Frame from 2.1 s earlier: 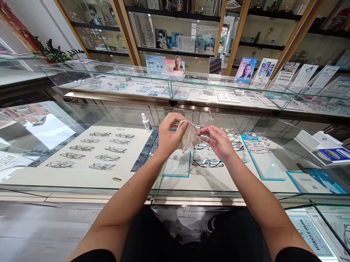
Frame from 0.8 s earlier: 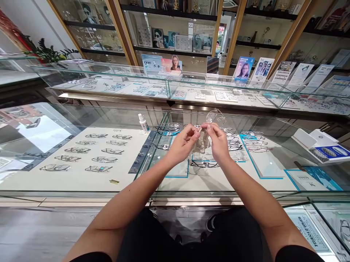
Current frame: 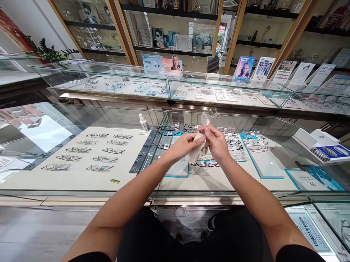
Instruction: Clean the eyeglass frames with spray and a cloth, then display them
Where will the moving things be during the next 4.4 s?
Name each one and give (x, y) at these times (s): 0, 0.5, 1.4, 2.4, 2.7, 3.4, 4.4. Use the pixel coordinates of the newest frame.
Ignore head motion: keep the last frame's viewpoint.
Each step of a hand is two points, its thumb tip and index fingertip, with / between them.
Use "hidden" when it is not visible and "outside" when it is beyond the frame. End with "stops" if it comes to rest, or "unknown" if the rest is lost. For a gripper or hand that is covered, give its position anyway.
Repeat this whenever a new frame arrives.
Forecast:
left hand: (209, 141)/(202, 146) (208, 144)/(203, 146) (204, 133)/(200, 140) (208, 139)/(205, 137) (202, 134)/(206, 137) (208, 144)/(205, 138) (193, 125)/(197, 132)

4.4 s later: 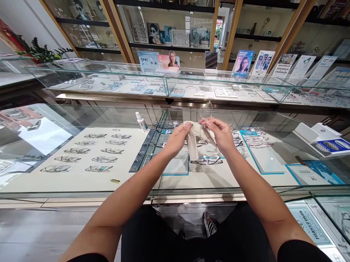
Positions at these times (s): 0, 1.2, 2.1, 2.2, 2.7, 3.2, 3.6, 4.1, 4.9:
thin metal-rimmed eyeglasses: (206, 121) (197, 131) (194, 137) (194, 137) (195, 133) (195, 131) (194, 134) stops
beige cleaning cloth: (195, 137) (189, 133) (185, 138) (185, 138) (187, 135) (187, 134) (185, 135) (183, 137) (185, 138)
left hand: (192, 122)/(195, 130) (198, 131)/(195, 127) (191, 121)/(190, 130) (192, 122)/(189, 130) (199, 131)/(191, 125) (197, 129)/(195, 125) (191, 122)/(192, 130) (193, 124)/(189, 130) (195, 123)/(191, 129)
right hand: (205, 121)/(202, 126) (196, 132)/(196, 137) (190, 136)/(191, 143) (190, 135)/(191, 143) (193, 133)/(193, 140) (196, 132)/(196, 137) (194, 133)/(193, 139) (191, 136)/(192, 143) (192, 135)/(192, 142)

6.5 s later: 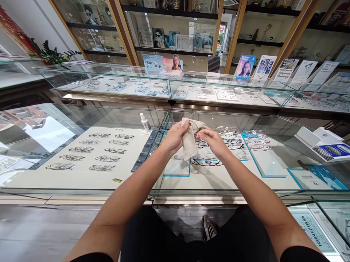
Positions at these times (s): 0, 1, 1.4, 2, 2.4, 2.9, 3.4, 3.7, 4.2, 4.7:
thin metal-rimmed eyeglasses: (197, 131) (197, 132) (197, 133) (196, 131) (197, 133) (206, 123) (200, 127) (199, 131) (199, 130) (203, 64)
beige cleaning cloth: (189, 137) (189, 136) (189, 136) (188, 136) (189, 139) (184, 134) (181, 129) (185, 130) (185, 130) (156, 76)
left hand: (191, 120)/(193, 124) (199, 127)/(196, 129) (196, 125)/(195, 129) (201, 129)/(196, 130) (193, 122)/(191, 130) (184, 114)/(182, 117) (196, 128)/(188, 119) (201, 135)/(195, 115) (200, 133)/(194, 120) (194, 82)/(169, 54)
right hand: (196, 133)/(196, 139) (196, 135)/(196, 141) (195, 134)/(196, 140) (195, 135)/(197, 141) (195, 135)/(195, 139) (210, 123)/(208, 127) (208, 125)/(207, 131) (205, 129)/(205, 135) (207, 128)/(206, 131) (217, 92)/(230, 63)

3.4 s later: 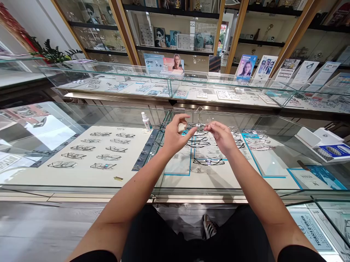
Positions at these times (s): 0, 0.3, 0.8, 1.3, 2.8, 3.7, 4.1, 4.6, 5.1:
thin metal-rimmed eyeglasses: (201, 126) (200, 130) (200, 129) (205, 64) (215, 70) (213, 73) (213, 74) (212, 76) (212, 71)
beige cleaning cloth: (182, 128) (185, 129) (186, 129) (159, 75) (175, 80) (177, 83) (177, 84) (179, 85) (175, 79)
left hand: (197, 127)/(189, 119) (202, 134)/(196, 114) (201, 132)/(195, 119) (196, 81)/(171, 53) (206, 83)/(190, 60) (207, 82)/(190, 61) (207, 84)/(191, 61) (209, 86)/(192, 63) (201, 81)/(188, 62)
right hand: (209, 124)/(208, 130) (205, 128)/(206, 134) (208, 127)/(206, 130) (218, 92)/(231, 63) (229, 85)/(235, 65) (226, 86)/(232, 73) (226, 88)/(232, 76) (225, 89)/(230, 77) (228, 84)/(233, 68)

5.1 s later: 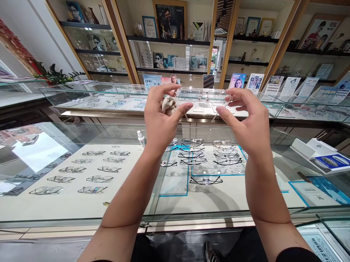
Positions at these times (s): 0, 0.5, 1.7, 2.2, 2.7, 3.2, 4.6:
left hand: (193, 106)/(181, 89) (196, 106)/(178, 87) (196, 105)/(179, 89) (196, 106)/(179, 89) (197, 109)/(178, 89) (196, 107)/(178, 89) (194, 105)/(175, 83)

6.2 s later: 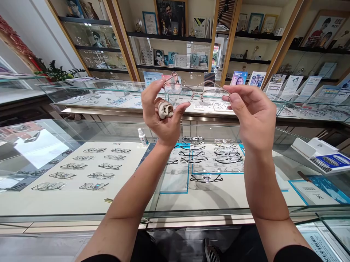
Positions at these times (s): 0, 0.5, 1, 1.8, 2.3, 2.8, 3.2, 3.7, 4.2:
thin metal-rimmed eyeglasses: (197, 92) (199, 93) (201, 95) (211, 107) (213, 106) (205, 104) (196, 101) (176, 142) (174, 148)
beige cleaning cloth: (165, 110) (172, 108) (175, 109) (186, 114) (188, 113) (186, 112) (177, 109) (168, 137) (164, 147)
left hand: (189, 106)/(164, 81) (193, 104)/(173, 80) (195, 104)/(175, 78) (213, 116)/(199, 88) (211, 111)/(193, 83) (212, 104)/(204, 112) (200, 106)/(194, 110) (171, 141)/(172, 143) (164, 152)/(164, 153)
right hand: (233, 93)/(223, 88) (233, 93)/(227, 91) (231, 94)/(225, 92) (213, 108)/(213, 113) (215, 104)/(214, 108) (205, 107)/(198, 107) (218, 104)/(211, 116) (223, 123)/(237, 141) (221, 127)/(233, 140)

